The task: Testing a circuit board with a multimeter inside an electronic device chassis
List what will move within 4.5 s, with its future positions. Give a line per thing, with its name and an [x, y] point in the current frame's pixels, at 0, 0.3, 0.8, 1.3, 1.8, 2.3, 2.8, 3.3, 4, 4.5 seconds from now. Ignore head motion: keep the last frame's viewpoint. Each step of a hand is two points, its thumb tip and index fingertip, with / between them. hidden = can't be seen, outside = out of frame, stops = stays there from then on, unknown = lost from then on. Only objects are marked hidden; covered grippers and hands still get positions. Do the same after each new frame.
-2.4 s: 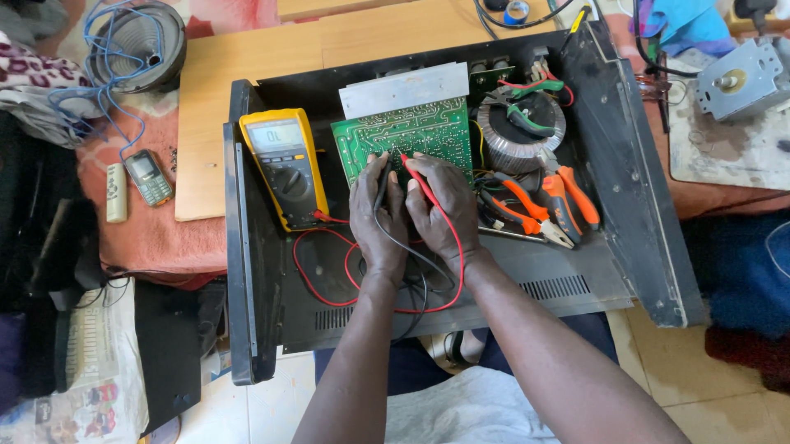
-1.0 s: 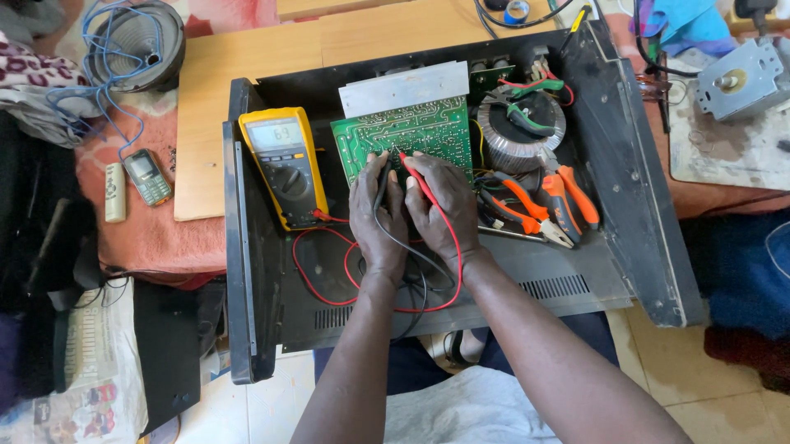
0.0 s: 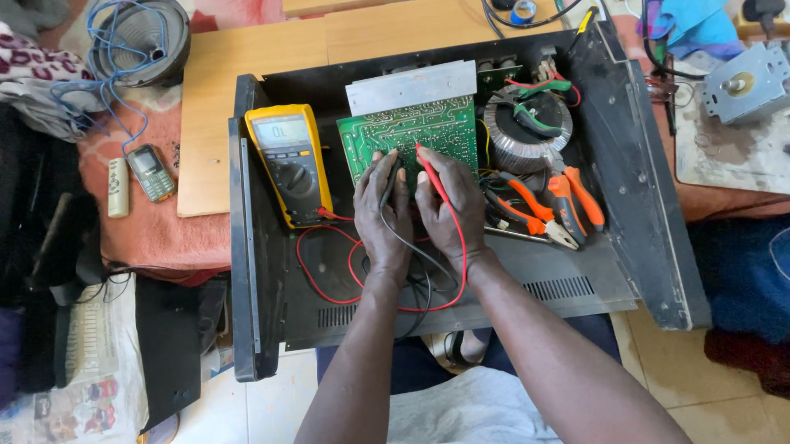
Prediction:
red multimeter probe: [431, 173] [444, 167] [435, 144] [434, 132] [431, 129] stops
right hand: [423, 171]/[418, 152] [433, 161]/[431, 142] [430, 142]/[424, 138] [425, 130]/[423, 130] [418, 131]/[420, 129] [414, 127]/[417, 124] [414, 127]/[418, 123] stops

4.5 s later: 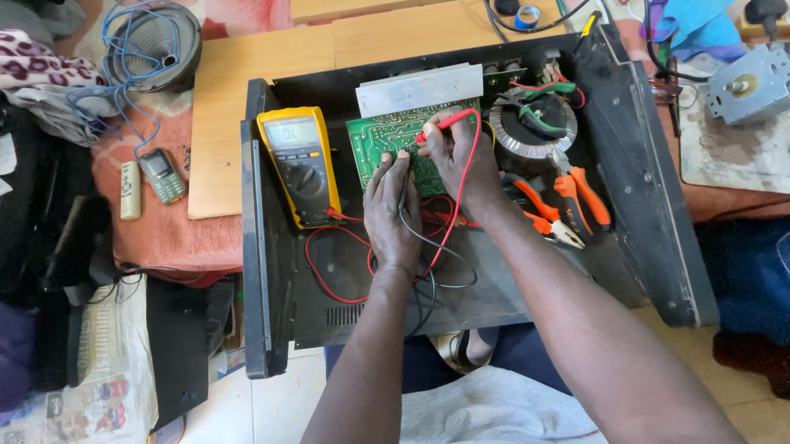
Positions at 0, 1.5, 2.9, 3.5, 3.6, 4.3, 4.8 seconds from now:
red multimeter probe: [441, 125] [492, 163] [460, 161] stops
black multimeter probe: [406, 185] [426, 188] [414, 182] stops
left hand: [412, 175]/[409, 157] [431, 172]/[432, 151] [423, 168]/[419, 162] stops
right hand: [428, 125]/[428, 124] [492, 161]/[483, 153] [449, 155]/[452, 144] stops

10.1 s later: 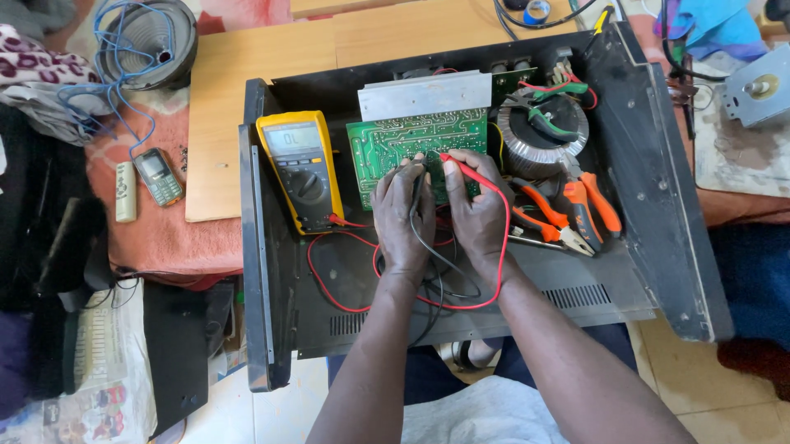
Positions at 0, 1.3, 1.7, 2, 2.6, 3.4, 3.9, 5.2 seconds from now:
red multimeter probe: [464, 169] [465, 169] [466, 169] [466, 168] [465, 169] [465, 167] [464, 168] [458, 135]
right hand: [452, 159]/[452, 150] [452, 158]/[451, 149] [451, 158]/[451, 149] [451, 159]/[452, 148] [452, 159]/[452, 150] [451, 159]/[451, 150] [452, 159]/[452, 150] [444, 137]/[442, 133]

